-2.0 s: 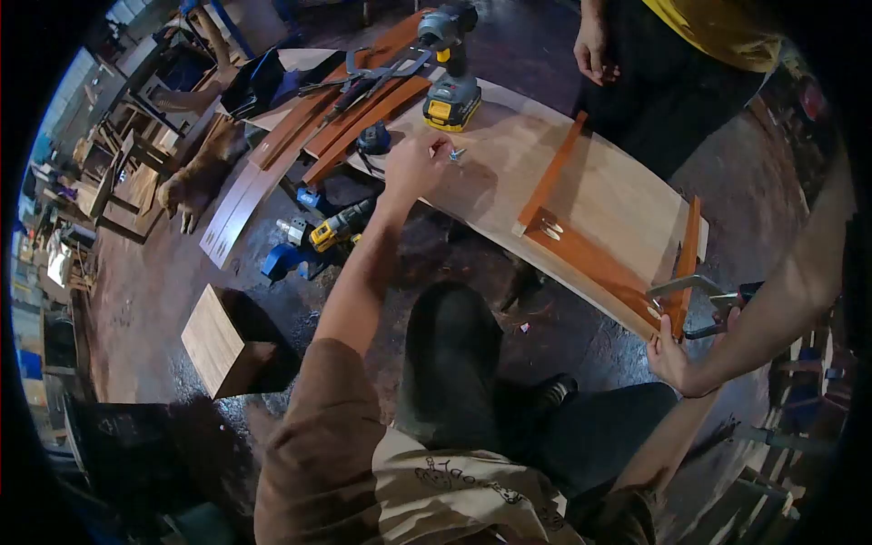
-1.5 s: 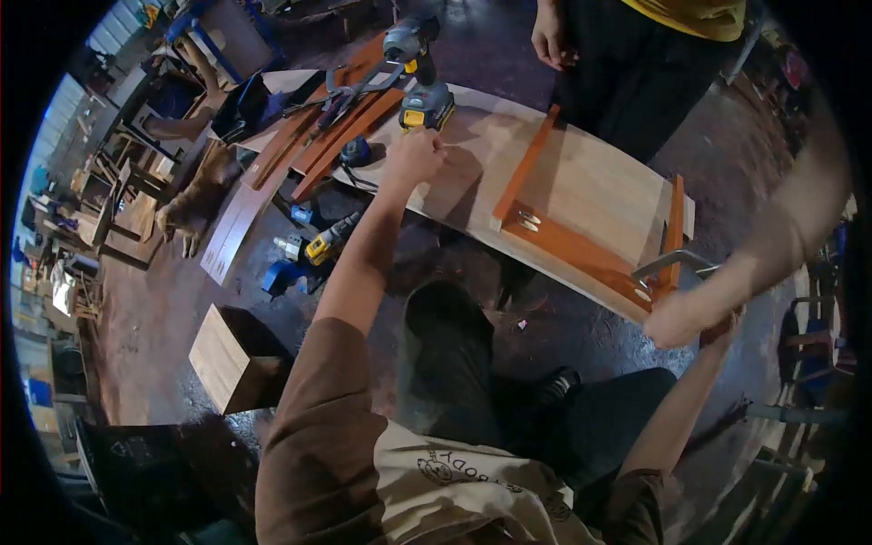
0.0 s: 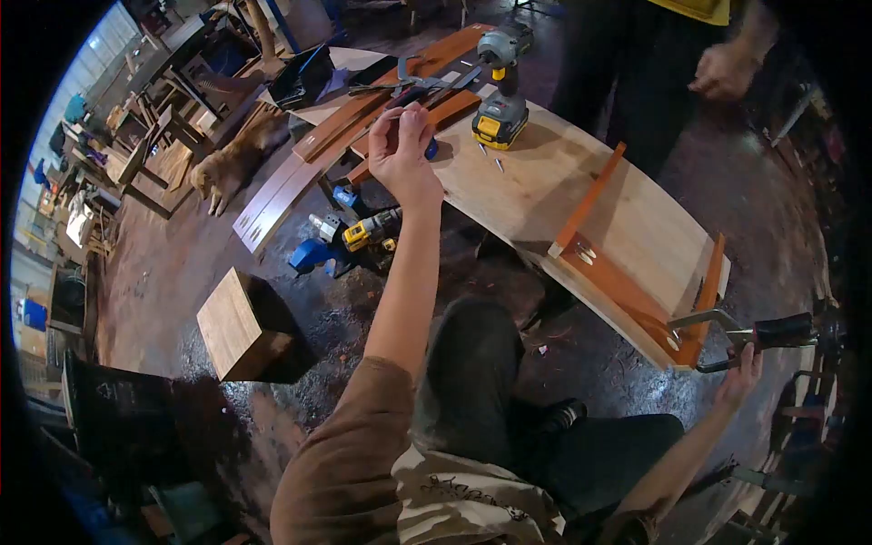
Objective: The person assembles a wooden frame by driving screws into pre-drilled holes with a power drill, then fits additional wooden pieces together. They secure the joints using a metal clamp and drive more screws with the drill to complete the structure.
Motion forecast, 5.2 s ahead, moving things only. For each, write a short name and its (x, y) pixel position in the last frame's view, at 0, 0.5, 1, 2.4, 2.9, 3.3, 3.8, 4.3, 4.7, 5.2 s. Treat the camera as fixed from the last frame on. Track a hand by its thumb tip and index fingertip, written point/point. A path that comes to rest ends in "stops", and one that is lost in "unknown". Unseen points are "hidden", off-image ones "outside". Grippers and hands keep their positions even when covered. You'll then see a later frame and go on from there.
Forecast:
grey and yellow cordless impact driver: (503, 82) (503, 82) (503, 82) (503, 82) (503, 82) (503, 82) (509, 73) (471, 44) (408, 173) (556, 429)
metal locking C-clamp with black handle: (738, 334) (739, 336) (739, 338) (741, 336) (742, 337) (742, 339) (746, 327) (742, 336) (754, 345) (746, 338)
small metal screw: (396, 114) (413, 114) (412, 108) (441, 100) hidden hidden hidden hidden hidden hidden
left hand: (405, 112)/(400, 109) (426, 105)/(416, 102) (421, 103)/(413, 101) (439, 102)/(431, 96) (421, 117)/(412, 93) (435, 75)/(430, 82) (525, 75)/(524, 64) (482, 27)/(485, 21) (410, 132)/(428, 93) (553, 426)/(574, 385)
right hand: (750, 344)/(753, 330) (750, 346)/(753, 333) (750, 350)/(753, 335) (749, 344)/(752, 331) (748, 350)/(755, 333) (745, 354)/(753, 335) (746, 334)/(753, 319) (741, 347)/(744, 335) (744, 346)/(745, 336) (733, 348)/(732, 339)

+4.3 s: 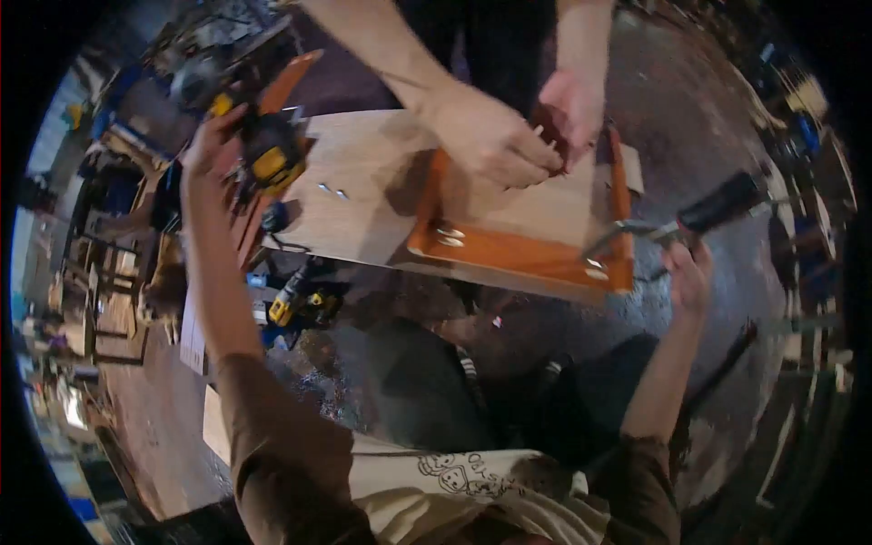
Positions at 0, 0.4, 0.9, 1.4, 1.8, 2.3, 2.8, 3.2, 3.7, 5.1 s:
grey and yellow cordless impact driver: (240, 120) (220, 294) (438, 449) (456, 436) (453, 372) (461, 314) (464, 311) (464, 312) (468, 310) (471, 303)
left hand: (239, 100)/(244, 88) (193, 272)/(201, 217) (424, 454)/(446, 400) (448, 434)/(478, 395) (464, 348)/(476, 333) (466, 272)/(483, 275) (472, 274)/(487, 276) (469, 277)/(483, 276) (475, 278)/(487, 276) (481, 290)/(491, 288)
right hand: (678, 242)/(676, 225) (678, 241)/(675, 228) (669, 246)/(665, 236) (655, 261)/(651, 251) (644, 271)/(643, 261) (634, 270)/(620, 257) (634, 269)/(621, 255) (636, 269)/(621, 259) (637, 269)/(623, 258) (630, 258)/(622, 260)

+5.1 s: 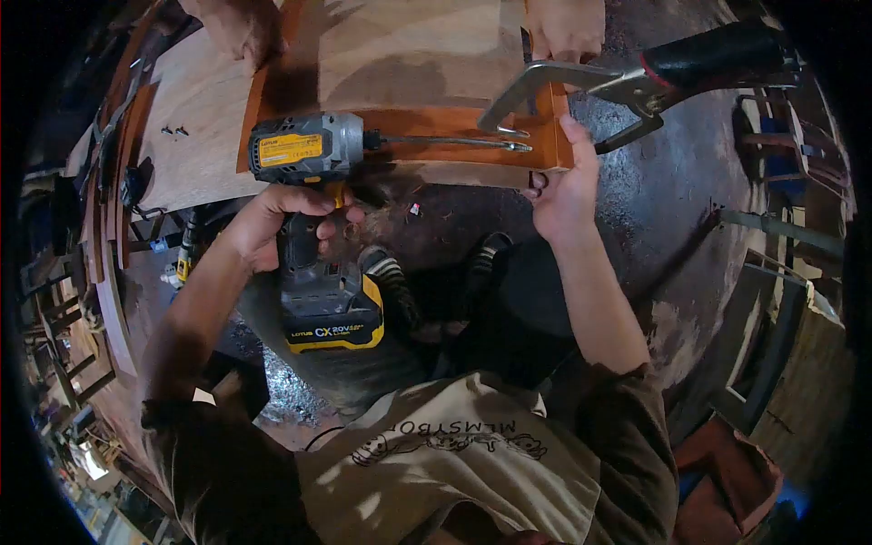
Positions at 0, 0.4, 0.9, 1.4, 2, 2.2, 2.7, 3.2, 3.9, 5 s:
left hand: (324, 200)/(347, 191) (324, 199)/(347, 190) (333, 200)/(340, 196) (343, 198)/(350, 197) (343, 198)/(345, 201) (347, 199)/(346, 201) (348, 198)/(348, 199) (349, 198)/(350, 200) (352, 196)/(354, 197) (344, 183)/(359, 168)
right hand: (562, 121)/(549, 124) (567, 118)/(541, 104) (566, 114)/(544, 102) (565, 116)/(538, 100) (562, 118)/(542, 108) stops

